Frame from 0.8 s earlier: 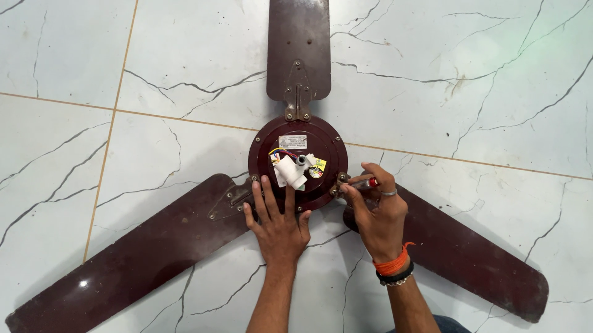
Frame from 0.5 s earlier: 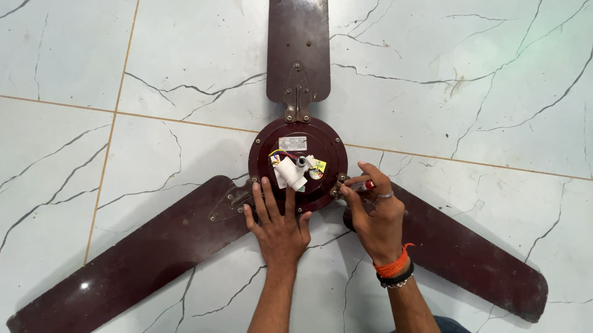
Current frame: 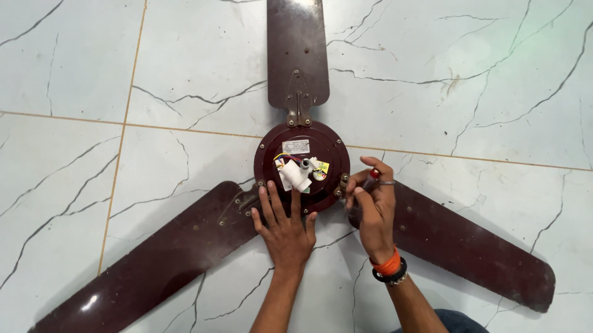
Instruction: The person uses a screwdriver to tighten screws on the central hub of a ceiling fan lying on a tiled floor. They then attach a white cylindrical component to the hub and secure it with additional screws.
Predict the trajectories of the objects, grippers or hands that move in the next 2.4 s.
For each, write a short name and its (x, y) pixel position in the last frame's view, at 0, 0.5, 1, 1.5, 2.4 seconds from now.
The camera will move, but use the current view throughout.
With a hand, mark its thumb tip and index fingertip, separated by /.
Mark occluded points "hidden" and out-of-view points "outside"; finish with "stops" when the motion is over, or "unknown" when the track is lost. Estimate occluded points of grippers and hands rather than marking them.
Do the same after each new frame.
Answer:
red-handled screwdriver: (368, 184) (351, 185) (336, 186) hidden hidden
left hand: (314, 211)/(295, 185) (274, 191)/(278, 194) (274, 171)/(287, 192) (275, 174)/(288, 195) (275, 176)/(287, 197)
right hand: (359, 188)/(364, 156) (364, 168)/(352, 200) (358, 169)/(338, 200) (344, 174)/(330, 202) (344, 174)/(327, 201)

